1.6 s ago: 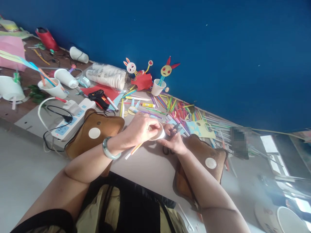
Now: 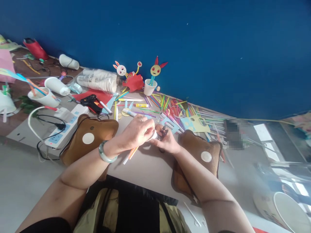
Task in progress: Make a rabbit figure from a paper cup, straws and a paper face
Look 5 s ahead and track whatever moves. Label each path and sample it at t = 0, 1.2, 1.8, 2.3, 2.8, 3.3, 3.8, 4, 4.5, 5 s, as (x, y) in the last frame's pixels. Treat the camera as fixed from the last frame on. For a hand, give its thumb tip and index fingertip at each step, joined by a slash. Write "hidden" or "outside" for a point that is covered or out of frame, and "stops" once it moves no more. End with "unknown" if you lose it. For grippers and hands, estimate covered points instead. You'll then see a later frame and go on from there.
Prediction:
white paper cup with orange straws: (153, 134) (150, 132) (157, 125) (155, 127) (151, 129) (150, 130) (148, 129) (149, 129) (148, 127) (148, 130)
dark purple thread snips: (162, 132) (160, 130) (174, 121) (171, 122) (168, 125) (166, 125) (165, 124) (168, 124) (169, 123) (170, 124)
left hand: (151, 128)/(148, 132) (149, 129)/(148, 126) (148, 122)/(152, 115) (150, 116)/(147, 121) (151, 117)/(147, 118) (153, 119)/(150, 118) (155, 128)/(153, 117) (153, 128)/(153, 115) (152, 127)/(151, 117) (152, 130)/(155, 118)
right hand: (149, 142)/(162, 135) (146, 141)/(159, 134) (160, 124)/(168, 127) (156, 128)/(166, 128) (153, 131)/(164, 131) (152, 132)/(162, 131) (158, 126)/(159, 131) (161, 125)/(160, 131) stops

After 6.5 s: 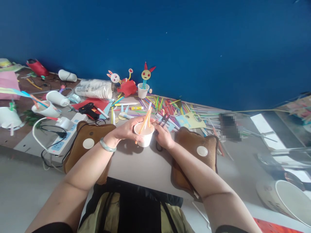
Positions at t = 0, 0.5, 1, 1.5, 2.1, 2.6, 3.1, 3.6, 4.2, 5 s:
white paper cup with orange straws: (144, 135) (143, 129) (146, 131) (144, 130) (143, 131) (142, 131) (147, 126) (149, 124) (147, 126) (142, 129)
dark purple thread snips: (164, 120) (166, 121) (166, 124) (156, 131) (155, 131) (154, 131) (158, 129) (162, 123) (160, 126) (152, 134)
left hand: (144, 142)/(154, 121) (142, 130)/(149, 113) (141, 132)/(151, 113) (143, 116)/(142, 115) (143, 115)/(142, 117) (143, 116)/(143, 117) (138, 110)/(141, 110) (143, 122)/(141, 122) (144, 118)/(142, 118) (144, 118)/(142, 119)
right hand: (152, 121)/(155, 130) (158, 117)/(160, 127) (147, 131)/(161, 127) (142, 133)/(155, 129) (141, 136)/(154, 131) (141, 136)/(154, 132) (145, 129)/(158, 128) (148, 126)/(161, 126) (146, 128)/(158, 127) (141, 136)/(154, 134)

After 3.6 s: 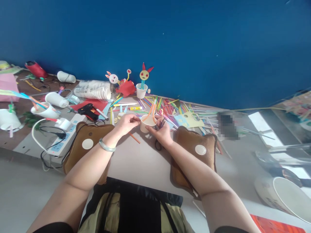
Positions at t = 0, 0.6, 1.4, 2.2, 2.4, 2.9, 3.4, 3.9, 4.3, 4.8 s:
white paper cup with orange straws: (148, 124) (146, 125) (141, 129) stops
dark purple thread snips: (161, 123) (158, 125) (151, 133) (158, 131) (155, 133) (155, 131) (157, 130) (173, 125) (161, 126) (152, 131)
left hand: (142, 122)/(140, 122) (143, 118)/(141, 118) (143, 117)/(141, 119) (143, 118)/(143, 117) (143, 122)/(143, 121) (144, 120)/(144, 121) (144, 130)/(144, 114) (134, 114)/(140, 108) (137, 138)/(141, 119) (138, 135)/(140, 128)
right hand: (146, 126)/(159, 126) (145, 128)/(157, 127) (139, 136)/(153, 134) (143, 136)/(157, 131) (141, 137)/(155, 132) (142, 133)/(155, 131) (144, 134)/(156, 131) (170, 113)/(161, 120) (152, 127)/(167, 126) (144, 132)/(153, 132)

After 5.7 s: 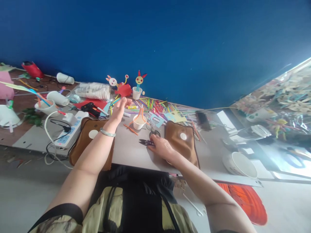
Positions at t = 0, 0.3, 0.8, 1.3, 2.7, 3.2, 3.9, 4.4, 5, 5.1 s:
white paper cup with orange straws: (139, 122) (139, 122) (139, 122) (140, 122) (141, 122) (141, 128) stops
small white and blue glue tube: (121, 111) (121, 111) (121, 111) (121, 111) (121, 111) (121, 111) (121, 111) (128, 105) (138, 97) (137, 99)
left hand: (125, 96)/(132, 101) (131, 101)/(136, 107) (145, 114)/(143, 113) (145, 113)/(143, 113) (146, 113)/(145, 115) (147, 117)/(147, 117) (151, 129)/(148, 122) (147, 122)/(149, 119) (127, 99)/(131, 106) (133, 102)/(132, 106)
right hand: (150, 145)/(151, 141) (151, 147)/(153, 144) (150, 144)/(151, 144) (145, 116)/(147, 114) (146, 109)/(147, 109) (147, 103)/(149, 105) (131, 115)/(134, 113) unknown

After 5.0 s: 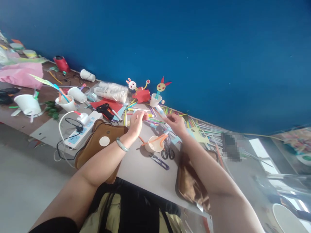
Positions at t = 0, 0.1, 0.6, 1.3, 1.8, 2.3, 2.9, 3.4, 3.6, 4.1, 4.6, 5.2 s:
small white and blue glue tube: (161, 112) (160, 115) (153, 118) (154, 117) (162, 118) (164, 118) (165, 119) (163, 119) (164, 115) hidden hidden (194, 108)
left hand: (146, 109)/(147, 116) (151, 113)/(149, 116) (156, 119)/(154, 121) (155, 116)/(152, 121) (156, 118)/(155, 119) (156, 118)/(156, 119) (157, 119)/(157, 120) (157, 119)/(155, 120) (150, 112)/(149, 113) (154, 119)/(154, 121) (149, 113)/(150, 116) (134, 104)/(136, 108)
right hand: (162, 118)/(164, 119) (161, 120)/(163, 121) (155, 124)/(155, 124) (157, 122)/(153, 126) (160, 122)/(156, 128) (161, 123)/(159, 129) (162, 122)/(157, 130) (156, 125)/(158, 126) (159, 121)/(160, 121) (149, 128)/(148, 126) unknown

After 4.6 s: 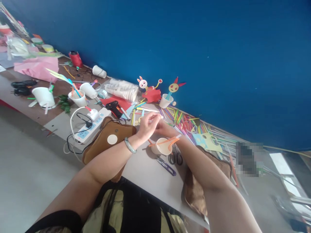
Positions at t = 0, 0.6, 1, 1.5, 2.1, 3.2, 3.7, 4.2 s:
small white and blue glue tube: hidden (209, 111) (241, 140) (178, 127) (144, 130) (179, 132) (181, 138) (176, 144)
left hand: (160, 115)/(160, 117) (145, 104)/(146, 108) (150, 106)/(153, 110) (112, 85)/(129, 89) (99, 73)/(99, 72) (140, 119)/(138, 117) (142, 123)/(139, 118) (143, 124)/(139, 118)

